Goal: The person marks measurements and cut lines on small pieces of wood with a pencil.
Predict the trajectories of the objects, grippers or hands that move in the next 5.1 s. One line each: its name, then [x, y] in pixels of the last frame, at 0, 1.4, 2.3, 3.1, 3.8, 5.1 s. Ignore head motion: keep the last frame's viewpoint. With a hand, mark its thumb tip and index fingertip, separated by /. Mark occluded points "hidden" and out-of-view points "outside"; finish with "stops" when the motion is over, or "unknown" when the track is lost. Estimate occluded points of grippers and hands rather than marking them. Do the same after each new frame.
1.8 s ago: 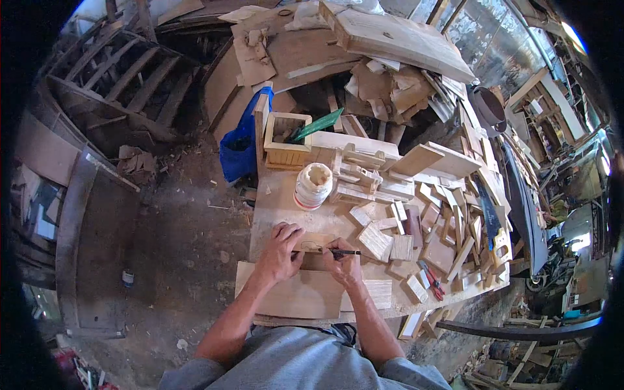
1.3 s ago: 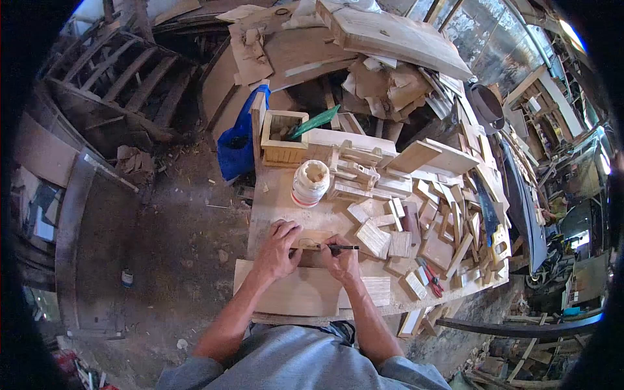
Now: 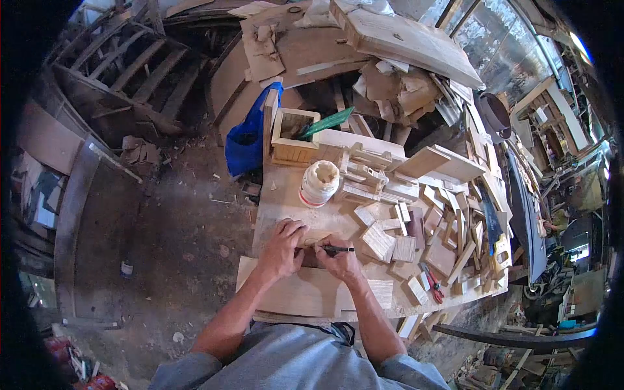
black marking pencil: [337, 249] [335, 260] [337, 262] [328, 265] [330, 260] [336, 261]
right hand: [317, 249]/[318, 247] [325, 254]/[328, 253] [326, 257]/[328, 255] [319, 259]/[322, 256] [320, 254]/[323, 249] [329, 253]/[332, 251]

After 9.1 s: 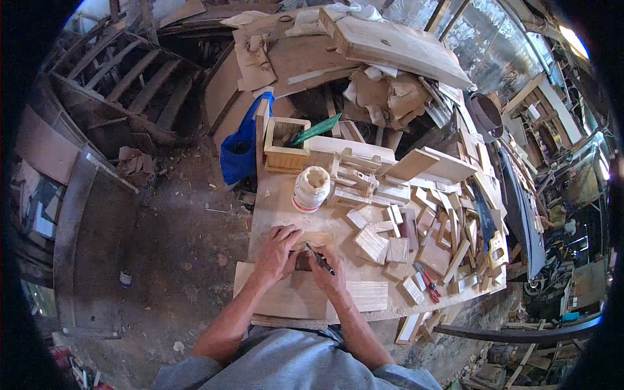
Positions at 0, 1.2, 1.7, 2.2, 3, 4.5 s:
black marking pencil: [321, 259] [328, 262] [326, 262] [323, 264] [343, 261] [325, 258]
right hand: [311, 255]/[314, 251] [319, 255]/[321, 253] [317, 256]/[318, 252] [312, 256]/[316, 255] [330, 251]/[332, 251] [318, 256]/[319, 251]

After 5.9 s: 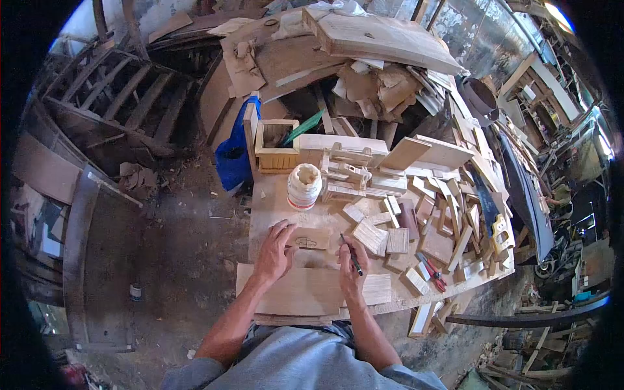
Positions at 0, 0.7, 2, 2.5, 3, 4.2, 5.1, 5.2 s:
black marking pencil: [352, 255] [344, 254] [392, 284] [398, 289] [416, 287] [437, 289] hidden hidden
left hand: [295, 250]/[294, 226] [289, 249]/[293, 222] [336, 314]/[331, 283] [284, 281]/[276, 260] [290, 296]/[265, 278] [375, 297]/[382, 274] [390, 303]/[390, 287] [385, 306]/[387, 290]
right hand: [344, 249]/[345, 240] [342, 248]/[344, 232] [389, 284]/[398, 269] [397, 281]/[403, 272] [416, 284]/[411, 273] [432, 285]/[447, 273] [474, 270]/[477, 270] [477, 270]/[484, 270]

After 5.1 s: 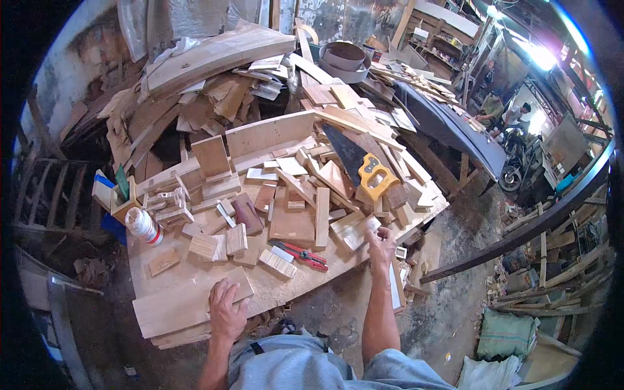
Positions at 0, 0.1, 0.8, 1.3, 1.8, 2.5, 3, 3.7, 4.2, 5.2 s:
black marking pencil: hidden hidden hidden hidden [230, 280] [239, 283] [251, 279] [218, 278] [216, 283] [218, 286]
whitish ridged wood block: [364, 231] [364, 233] [291, 283] [214, 291] [194, 297] [206, 289] [213, 288] [205, 290] stops
left hand: [247, 304]/[236, 287] [245, 308]/[236, 291] [283, 290]/[281, 278] [210, 304]/[206, 289] [190, 313]/[176, 291] [197, 307]/[187, 288] [203, 307]/[191, 284] stops
right hand: [366, 230]/[377, 228] [369, 228]/[384, 224] [310, 277]/[309, 271] [294, 279]/[288, 270] [228, 297]/[225, 280] [233, 293]/[233, 280] [247, 281]/[246, 272] [205, 286]/[207, 284] [204, 294]/[206, 291] [207, 295]/[210, 291]

